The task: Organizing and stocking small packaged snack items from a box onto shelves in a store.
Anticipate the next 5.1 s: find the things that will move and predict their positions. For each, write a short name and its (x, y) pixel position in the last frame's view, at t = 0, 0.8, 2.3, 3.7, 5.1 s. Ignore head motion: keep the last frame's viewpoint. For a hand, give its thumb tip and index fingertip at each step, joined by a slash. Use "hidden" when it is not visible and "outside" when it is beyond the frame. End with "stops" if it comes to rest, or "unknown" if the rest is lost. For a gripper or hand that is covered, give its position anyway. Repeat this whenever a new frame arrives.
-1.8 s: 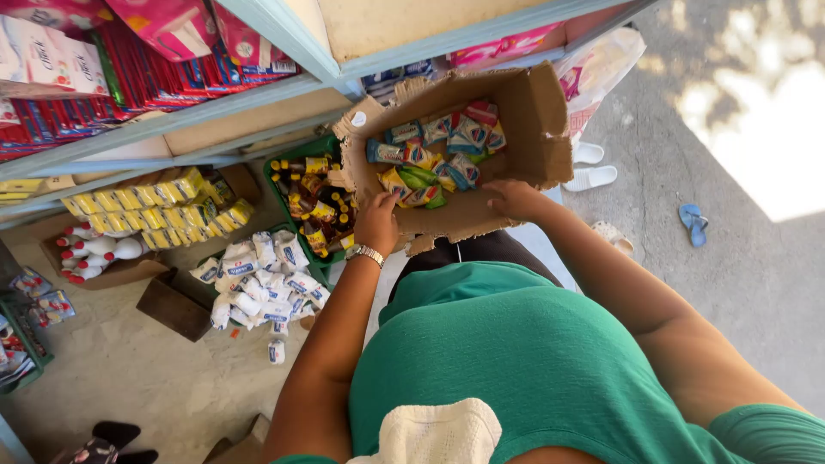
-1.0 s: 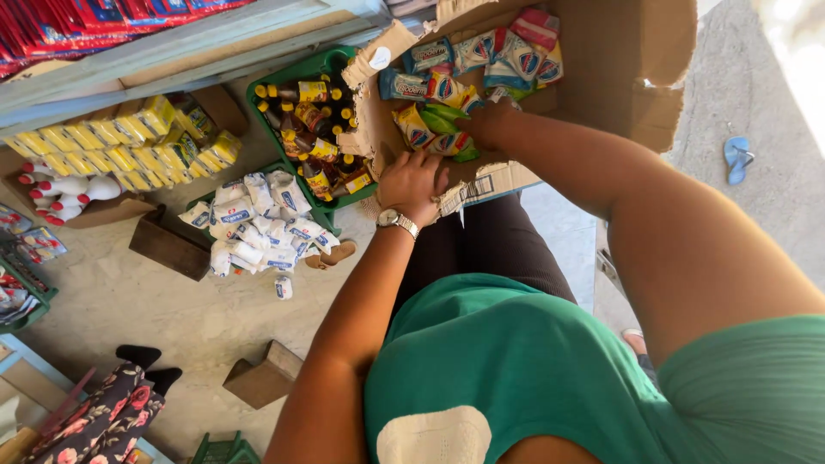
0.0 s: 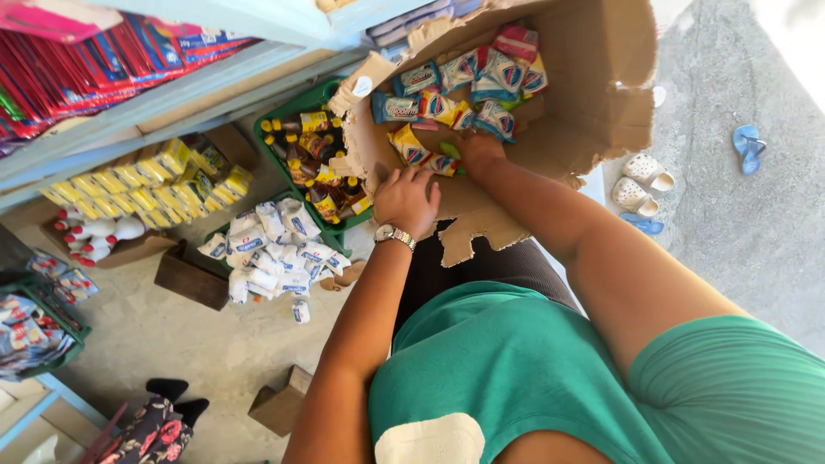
green sachet strip: (450, 151) (455, 178) (477, 203) (505, 220) hidden
left hand: (434, 184)/(428, 175) (436, 191)/(430, 165) (469, 206)/(465, 175) (504, 226)/(468, 168) unknown
right hand: (464, 155)/(453, 136) (468, 205)/(461, 153) (492, 217)/(489, 179) (529, 219)/(525, 179) unknown

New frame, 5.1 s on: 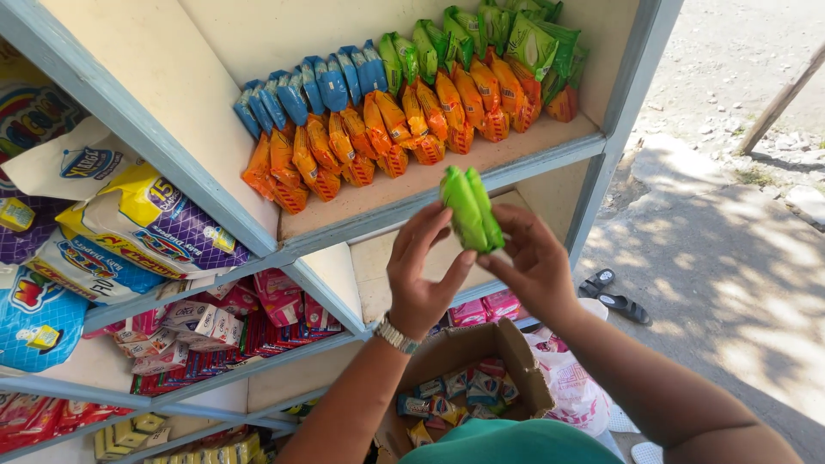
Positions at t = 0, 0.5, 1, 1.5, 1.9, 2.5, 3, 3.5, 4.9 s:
green sachet strip: (470, 210) (493, 55) (508, 51) (498, 53) (500, 52) (497, 57) hidden hidden hidden
left hand: (470, 251)/(449, 210) (498, 86)/(471, 40) (512, 65)/(488, 38) (509, 80)/(479, 51) (508, 84)/(481, 49) (503, 182)/(503, 139) (412, 356)/(418, 343) (378, 414)/(375, 402) (391, 410)/(388, 409)
right hand: (484, 261)/(494, 212) (515, 102)/(515, 50) (519, 73)/(514, 31) (520, 83)/(517, 44) (522, 88)/(522, 40) (524, 175)/(523, 132) (457, 354)/(449, 335) (456, 404)/(446, 387) (401, 380)/(390, 357)

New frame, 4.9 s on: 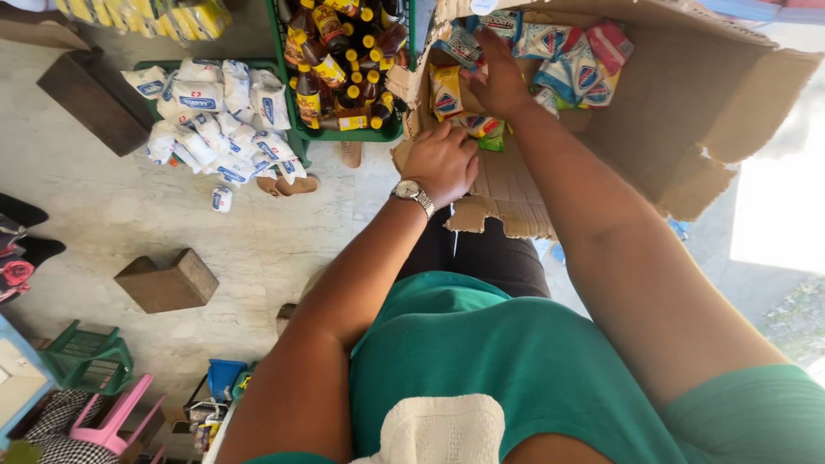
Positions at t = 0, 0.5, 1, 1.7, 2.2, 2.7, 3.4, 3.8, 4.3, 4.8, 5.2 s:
blue sachet strip: (459, 46) (447, 84) (457, 83) (498, 146) (513, 119) (483, 109) (513, 125) (544, 147) (544, 124) (535, 117) (543, 121)
left hand: (474, 160)/(468, 153) (473, 153)/(467, 146) (471, 147)/(469, 136) (506, 184)/(518, 142) (550, 161)/(528, 170) (489, 119)/(491, 133) (489, 113)/(482, 99) (531, 192)/(545, 136) (559, 196)/(557, 151) (560, 185)/(560, 163) (570, 196)/(584, 149)
right hand: (473, 79)/(480, 33) (459, 115)/(453, 82) (473, 123)/(474, 92) (522, 149)/(514, 149) (526, 171)/(521, 140) (535, 179)/(538, 146) (593, 230)/(588, 189) (603, 234)/(589, 193) (603, 208)/(615, 166) (611, 228)/(627, 165) (667, 259)/(623, 201)

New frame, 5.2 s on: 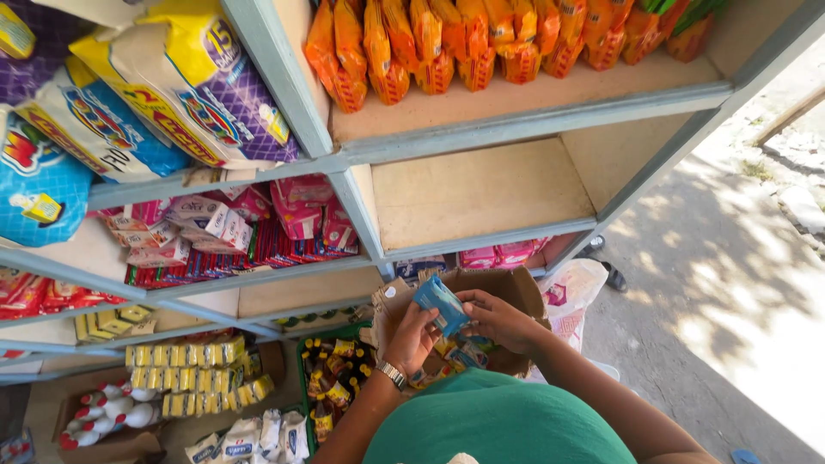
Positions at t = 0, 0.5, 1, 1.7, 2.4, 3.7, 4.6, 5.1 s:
blue sachet strip: (441, 305) (453, 280) (477, 253) (549, 171) outside outside (628, 15) hidden
left hand: (432, 309)/(434, 292) (437, 292)/(423, 271) (468, 281)/(452, 258) (538, 217)/(526, 172) (615, 45)/outside (617, 3)/outside (531, 217)/(555, 190) (437, 326)/(443, 307)
right hand: (465, 304)/(451, 299) (472, 303)/(467, 275) (492, 291)/(492, 253) (552, 225)/(576, 172) (636, 45)/(675, 14) (656, 16)/outside (553, 194)/(554, 184) (475, 315)/(461, 304)

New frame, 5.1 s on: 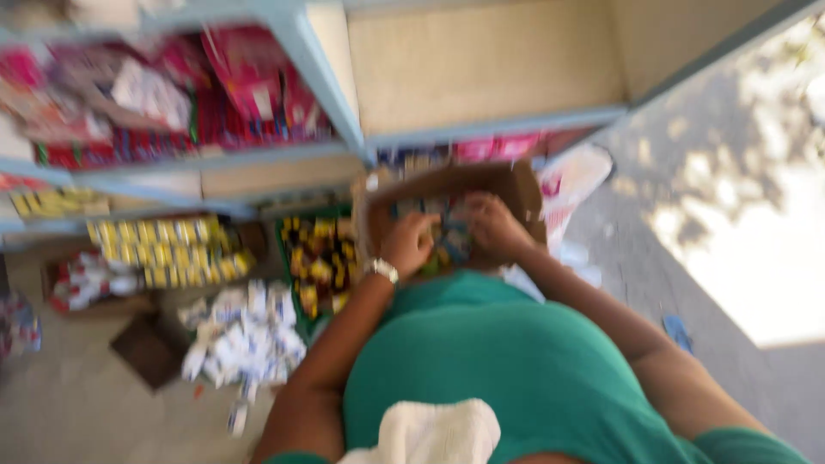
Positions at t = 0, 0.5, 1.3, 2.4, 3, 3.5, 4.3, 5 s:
white and blue Safeguard sachet strip: (463, 224) (463, 224) (463, 224) (460, 223) (454, 214) (443, 231) (426, 254) (423, 231)
left hand: (429, 240)/(437, 219) (396, 250)/(395, 243) (408, 243)/(402, 243) (410, 233)/(408, 231) (408, 230)/(405, 227) (407, 231)/(404, 229) (416, 232)/(425, 244) (418, 242)/(416, 229)
right hand: (473, 228)/(458, 216) (477, 258)/(475, 245) (475, 250)/(469, 228) (469, 213)/(469, 209) (447, 201)/(451, 195) (433, 230)/(437, 233) (421, 256)/(429, 255) (441, 264)/(439, 253)

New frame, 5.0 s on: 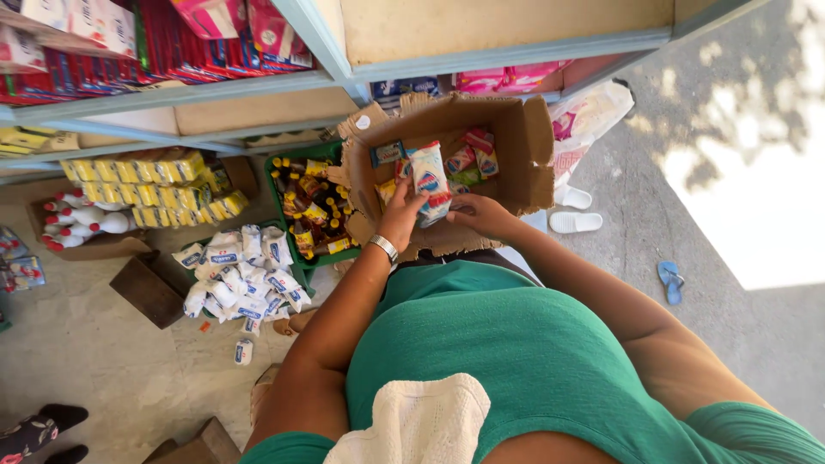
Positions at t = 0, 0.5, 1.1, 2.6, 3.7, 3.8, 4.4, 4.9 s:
white and blue Safeguard sachet strip: (429, 180) (450, 190) (477, 165) (477, 184) (455, 177) (456, 180) (490, 152) (567, 141)
left hand: (425, 193)/(422, 178) (444, 207)/(439, 176) (467, 212)/(460, 184) (478, 219)/(453, 157) (450, 178)/(451, 171) (458, 185)/(455, 166) (477, 204)/(452, 122) (522, 204)/(515, 86)
right hand: (449, 217)/(446, 205) (456, 196)/(452, 180) (503, 146)/(497, 125) (489, 176)/(490, 168) (476, 217)/(473, 181) (474, 213)/(475, 168) (518, 203)/(527, 133) (575, 225)/(641, 127)

